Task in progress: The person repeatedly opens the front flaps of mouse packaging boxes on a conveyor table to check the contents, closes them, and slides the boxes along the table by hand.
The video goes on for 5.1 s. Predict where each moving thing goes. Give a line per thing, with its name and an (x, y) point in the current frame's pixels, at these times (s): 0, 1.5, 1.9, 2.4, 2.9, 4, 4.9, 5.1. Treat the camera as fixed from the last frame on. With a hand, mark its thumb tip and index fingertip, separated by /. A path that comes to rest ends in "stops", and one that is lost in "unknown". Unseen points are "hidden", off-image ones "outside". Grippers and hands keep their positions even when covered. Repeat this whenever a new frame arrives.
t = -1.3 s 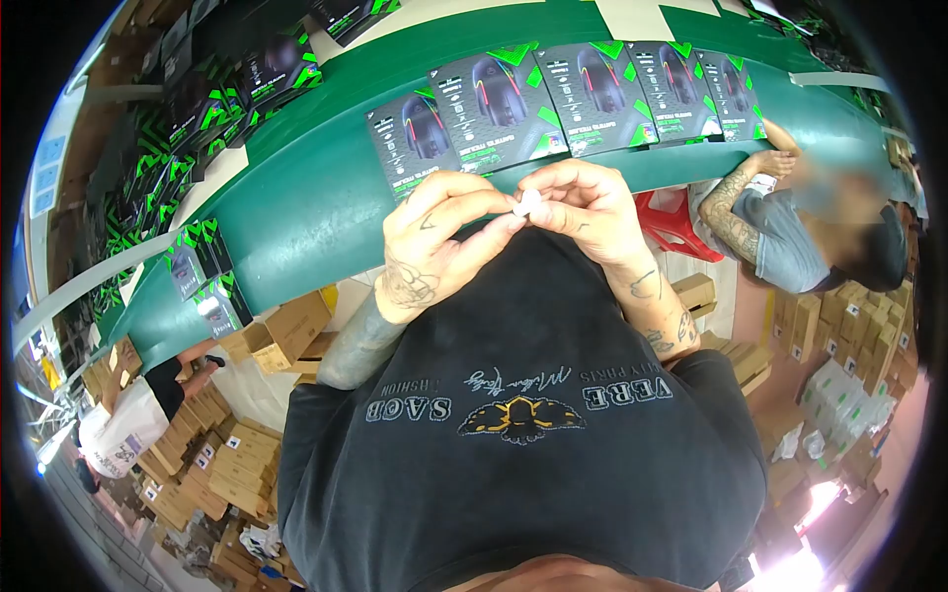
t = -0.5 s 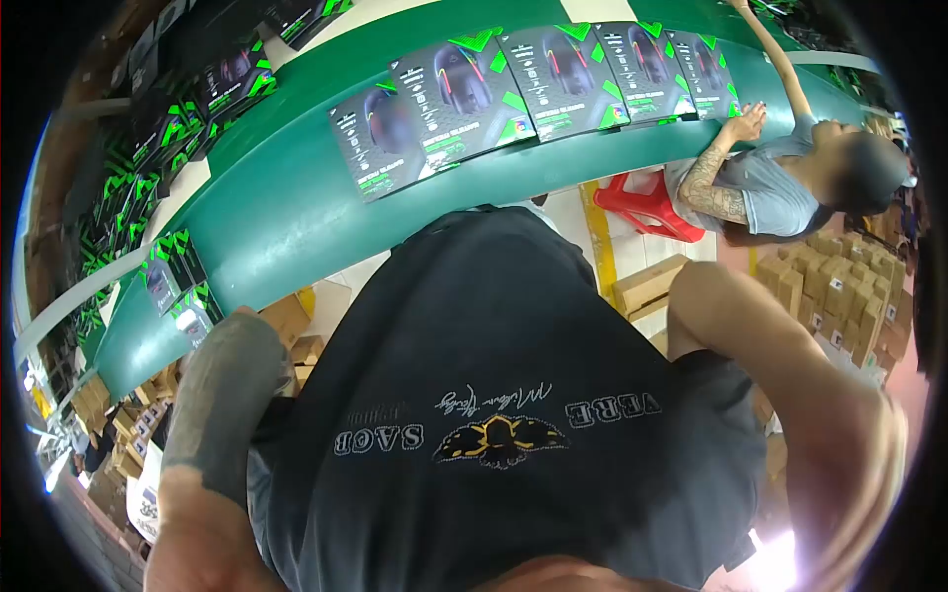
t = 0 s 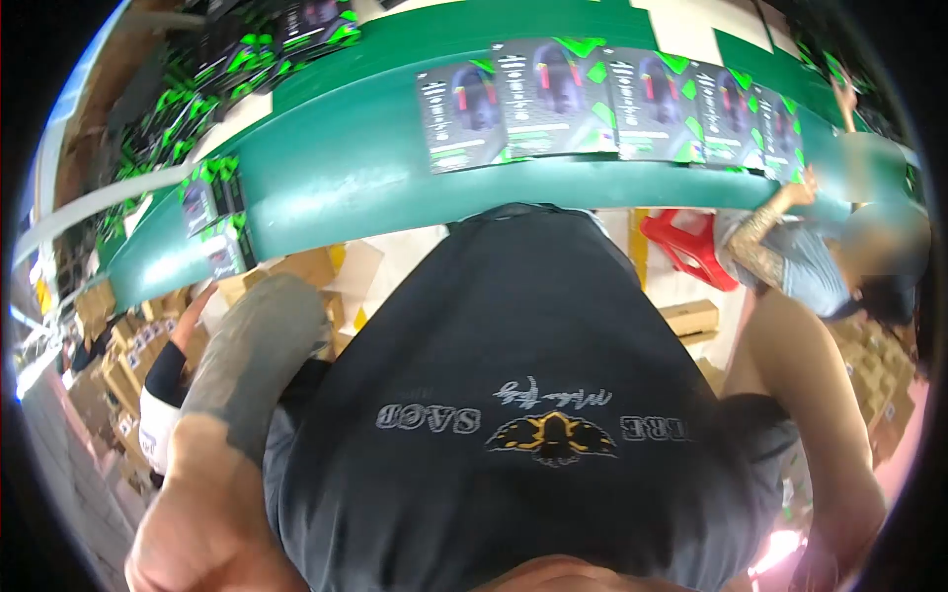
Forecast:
black and green mouse box: (461, 115) (461, 115) (461, 115) (461, 115) (461, 115) (501, 93) (498, 94) (485, 102)
black and green mouse box: (555, 98) (555, 98) (555, 98) (555, 98) (555, 98) (624, 93) stops
black and green mouse box: (655, 105) (655, 105) (655, 105) (655, 105) (655, 105) (702, 103) (681, 106) (675, 111)
black and green mouse box: (729, 115) (729, 115) (729, 115) (729, 115) (729, 115) (743, 117) (711, 116) (697, 119)
left hand: outside outside outside outside (430, 110)/(433, 108) (473, 87)/(486, 87) (489, 89)/(496, 93) (489, 97)/(487, 105)

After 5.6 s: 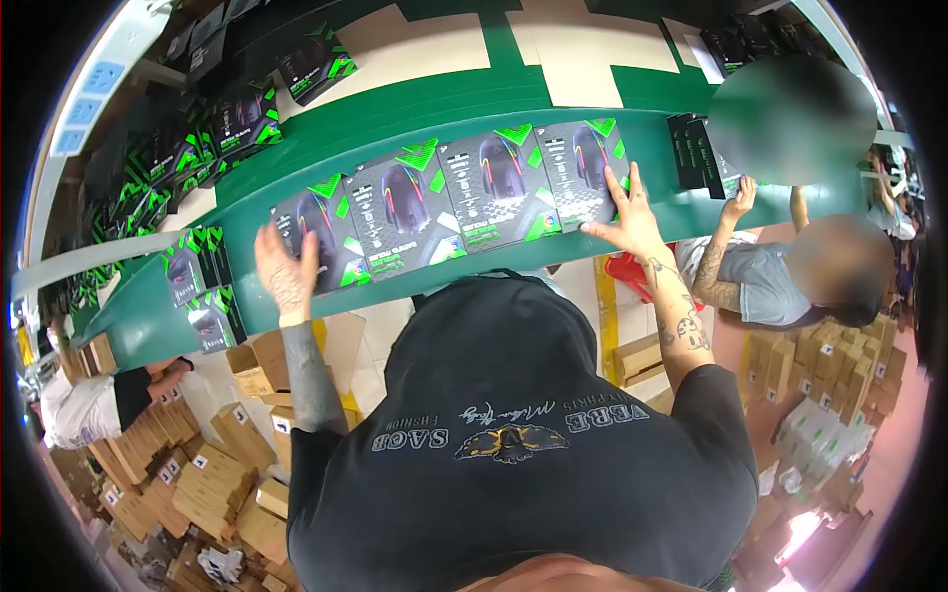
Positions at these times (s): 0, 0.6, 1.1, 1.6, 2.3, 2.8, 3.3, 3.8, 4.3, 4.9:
black and green mouse box: (317, 237) (317, 238) (317, 238) (317, 238) (328, 241) (325, 238) (300, 255) (287, 259) (341, 232) (328, 56)
black and green mouse box: (403, 210) (424, 217) (424, 217) (403, 225) (357, 247) (343, 256) (302, 271) (302, 271) (401, 219) (413, 16)
black and green mouse box: (498, 186) (503, 184) (534, 200) (506, 201) (489, 205) (489, 205) (489, 205) (489, 205) (509, 196) (512, 11)
black and green mouse box: (587, 172) (577, 169) (597, 179) (616, 169) (616, 169) (616, 169) (616, 169) (616, 169) (613, 173) (597, 24)
left hand: (322, 237)/(289, 220) (514, 242)/(502, 189) (587, 259)/(612, 245) (416, 284)/(403, 220) (337, 305)/(304, 245) (316, 299)/(308, 271) (369, 275)/(367, 262) (325, 290)/(320, 284) (311, 248)/(310, 236) (291, 71)/(270, 64)
right hand: (588, 226)/(611, 167) (664, 179)/(660, 170) (635, 252)/(670, 177) (595, 220)/(607, 209) (460, 217)/(469, 192) (454, 221)/(464, 200) (445, 278)/(441, 239) (466, 297)/(454, 262) (618, 175)/(654, 171) (623, 41)/(655, 42)

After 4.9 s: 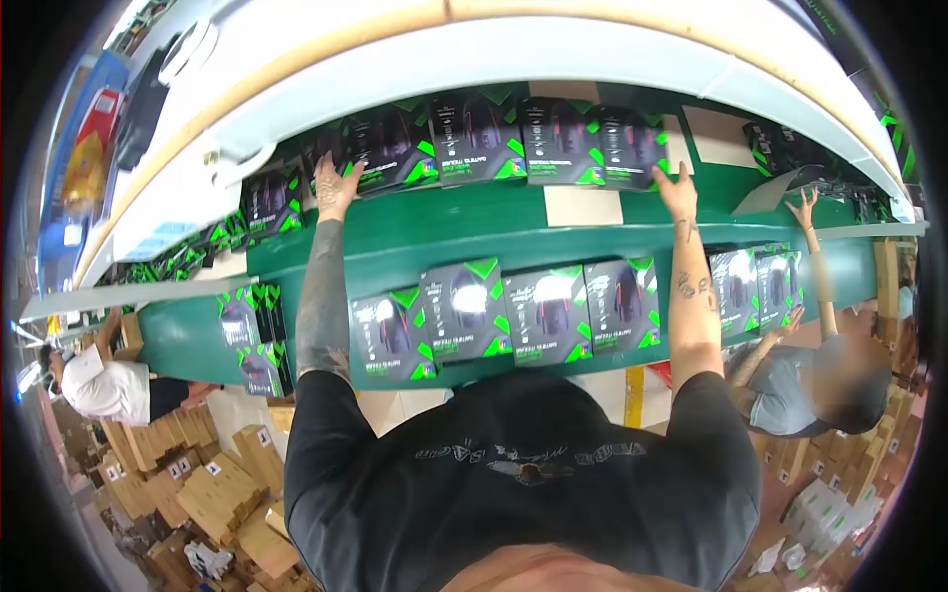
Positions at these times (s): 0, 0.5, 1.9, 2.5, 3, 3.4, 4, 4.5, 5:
black and green mouse box: (564, 141) hidden hidden (553, 116) stops
black and green mouse box: (634, 148) hidden hidden (621, 125) stops
black and green mouse box: (548, 315) (548, 315) (548, 315) (548, 315) (550, 314) (569, 325) (561, 326) (556, 315) (529, 343)
left hand: (357, 162)/(337, 147) (484, 144)/(460, 137) (272, 389)/(273, 386) (412, 333)/(372, 305) (550, 372)/(548, 321) (570, 378)/(582, 375) (623, 374)/(631, 372) (511, 366)/(506, 316) (475, 367)/(482, 354)
right hand: (656, 169)/(683, 166) (631, 295)/(653, 279) (623, 290)/(642, 269) (627, 300)/(664, 280) (620, 366)/(632, 322) (706, 314)/(703, 309) (696, 342)/(696, 350) (626, 331)/(632, 313) (529, 392)/(544, 353)

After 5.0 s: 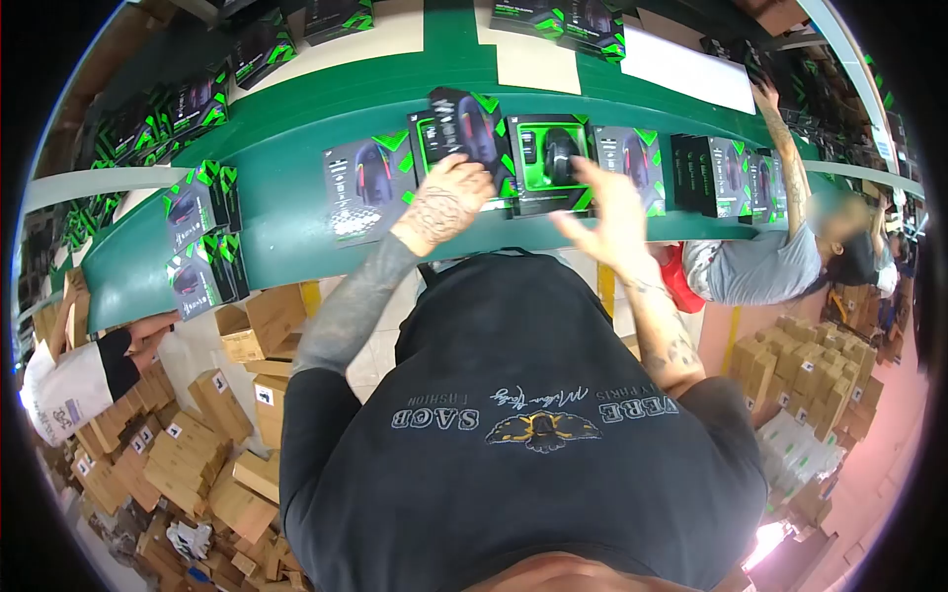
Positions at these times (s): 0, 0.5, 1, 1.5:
black and green mouse box: (461, 154) (469, 160) (428, 165) (455, 171)
left hand: (477, 203)/(487, 186) (373, 257)/(357, 193) (379, 236)/(384, 220) (367, 255)/(359, 246)
right hand: (558, 209)/(580, 156) (544, 155)/(552, 154) (428, 243)/(429, 164) (429, 173)/(438, 182)

